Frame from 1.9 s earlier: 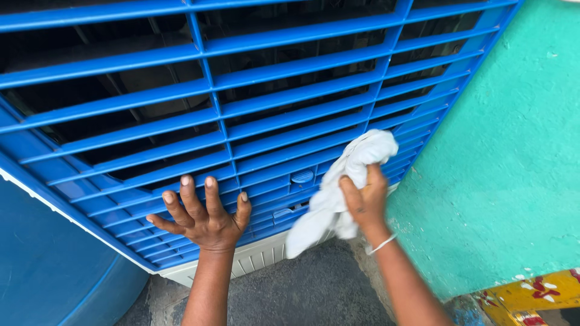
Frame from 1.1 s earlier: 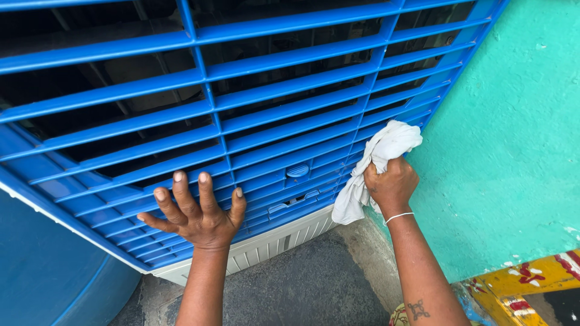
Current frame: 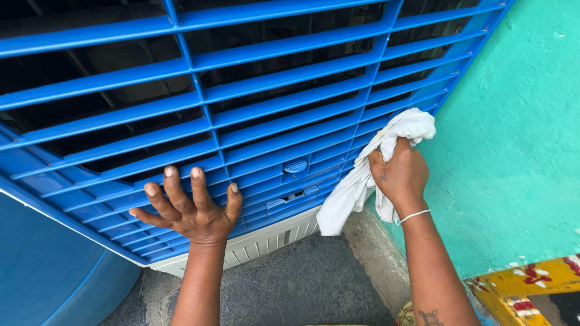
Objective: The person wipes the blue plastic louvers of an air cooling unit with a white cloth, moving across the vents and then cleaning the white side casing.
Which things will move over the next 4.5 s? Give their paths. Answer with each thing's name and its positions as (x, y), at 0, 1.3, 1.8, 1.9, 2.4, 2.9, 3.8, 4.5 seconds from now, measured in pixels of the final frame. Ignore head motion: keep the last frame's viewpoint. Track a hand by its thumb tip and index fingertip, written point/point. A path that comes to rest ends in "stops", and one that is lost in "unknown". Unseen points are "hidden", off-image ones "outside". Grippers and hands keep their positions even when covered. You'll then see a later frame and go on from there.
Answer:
white cloth: (376, 161) (375, 158) (399, 145) (390, 157) (374, 182) (405, 159) (397, 149) (437, 133)
right hand: (375, 154)/(395, 144) (373, 151)/(386, 140) (397, 139)/(417, 130) (390, 145)/(412, 137) (381, 163)/(398, 153) (428, 135)/(443, 125) (401, 137)/(426, 124) (434, 116)/(476, 110)

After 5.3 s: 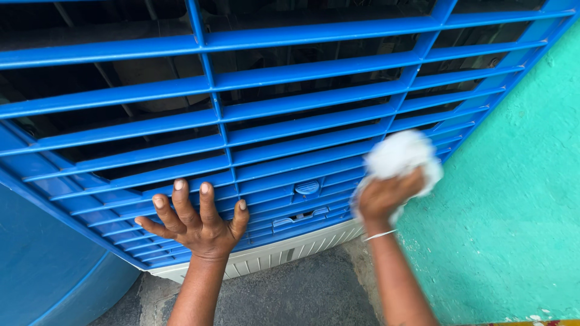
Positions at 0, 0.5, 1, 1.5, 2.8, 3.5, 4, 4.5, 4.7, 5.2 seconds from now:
white cloth: (399, 163) (365, 175) (440, 156) (372, 178) (373, 197) (399, 181) (373, 203) (400, 196) (363, 200) (421, 178)
right hand: (384, 173)/(403, 160) (347, 190)/(367, 170) (430, 157)/(441, 139) (367, 181)/(381, 162) (372, 181)/(386, 167) (399, 171)/(413, 154) (374, 176)/(384, 159) (394, 169)/(403, 150) (365, 180)/(375, 164) (421, 166)/(434, 155)

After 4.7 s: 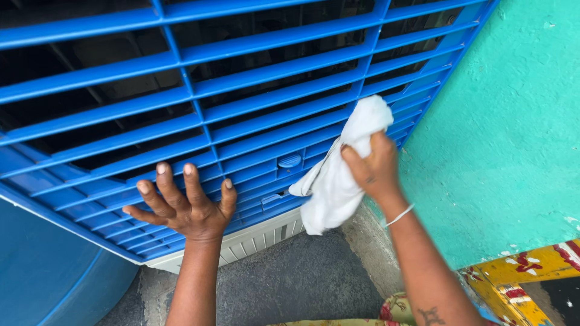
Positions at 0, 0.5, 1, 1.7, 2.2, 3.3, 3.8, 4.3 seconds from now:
white cloth: (344, 165) (398, 140) (376, 150) (344, 170) (380, 148) (361, 131) (397, 119) (316, 163)
right hand: (345, 145)/(352, 129) (397, 128)/(408, 117) (375, 145)/(392, 129) (310, 170)/(322, 152) (354, 151)/(363, 144) (328, 149)/(341, 125) (382, 121)/(403, 105) (290, 172)/(305, 151)

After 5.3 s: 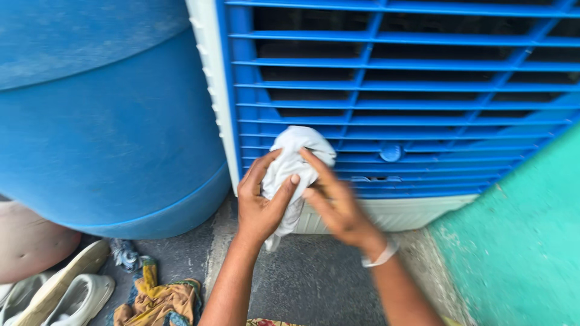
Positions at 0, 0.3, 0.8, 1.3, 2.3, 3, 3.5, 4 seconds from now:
white cloth: (294, 170) (209, 80) (236, 177) (218, 112) (223, 140) (233, 152) (333, 170) (258, 171)
left hand: (294, 175)/(275, 147) (220, 98)/(189, 79) (247, 174)/(230, 171) (234, 124)/(209, 115) (242, 137)/(215, 137) (256, 156)/(240, 149) (349, 175)/(350, 169) (277, 177)/(271, 163)
right hand: (314, 186)/(311, 151) (407, 145)/(434, 119) (407, 156)/(430, 136) (404, 162)/(428, 144) (485, 137)/(528, 122) (476, 148)/(512, 141) (463, 153)/(502, 144) (458, 152)/(498, 141)

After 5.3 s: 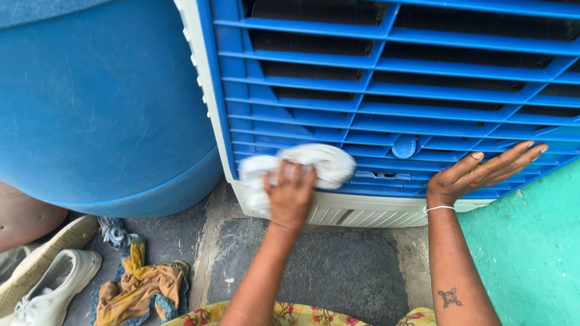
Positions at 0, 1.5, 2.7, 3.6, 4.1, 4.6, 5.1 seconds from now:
white cloth: (295, 172) (291, 180) (227, 195) (251, 196) (300, 198) (209, 120) (222, 130)
left hand: (300, 178)/(306, 165) (298, 196)/(306, 178) (244, 202)/(241, 185) (268, 198)/(269, 185) (305, 207)/(310, 192) (223, 139)/(185, 122) (234, 131)/(205, 120)
right hand: (480, 156)/(529, 144) (479, 157)/(528, 144) (475, 157)/(525, 146) (476, 157)/(524, 145) (476, 157)/(524, 145) (476, 157)/(515, 151) (475, 158)/(503, 147)

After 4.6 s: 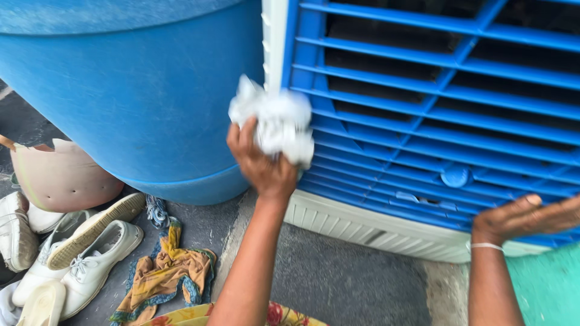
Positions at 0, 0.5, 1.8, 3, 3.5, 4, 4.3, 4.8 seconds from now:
white cloth: (274, 122) (282, 133) (278, 173) (264, 127) (269, 151) (267, 113) (284, 100) (278, 185)
left hand: (282, 141)/(254, 121) (293, 135)/(268, 122) (294, 172)/(261, 161) (275, 126)/(255, 105) (275, 148)/(271, 141) (281, 118)/(260, 108) (313, 97)/(276, 84) (291, 181)/(268, 170)
right hand: (535, 198)/outside (534, 199)/(569, 192) (521, 200)/(568, 198) (519, 198)/(571, 197) (505, 197)/(555, 196) stops

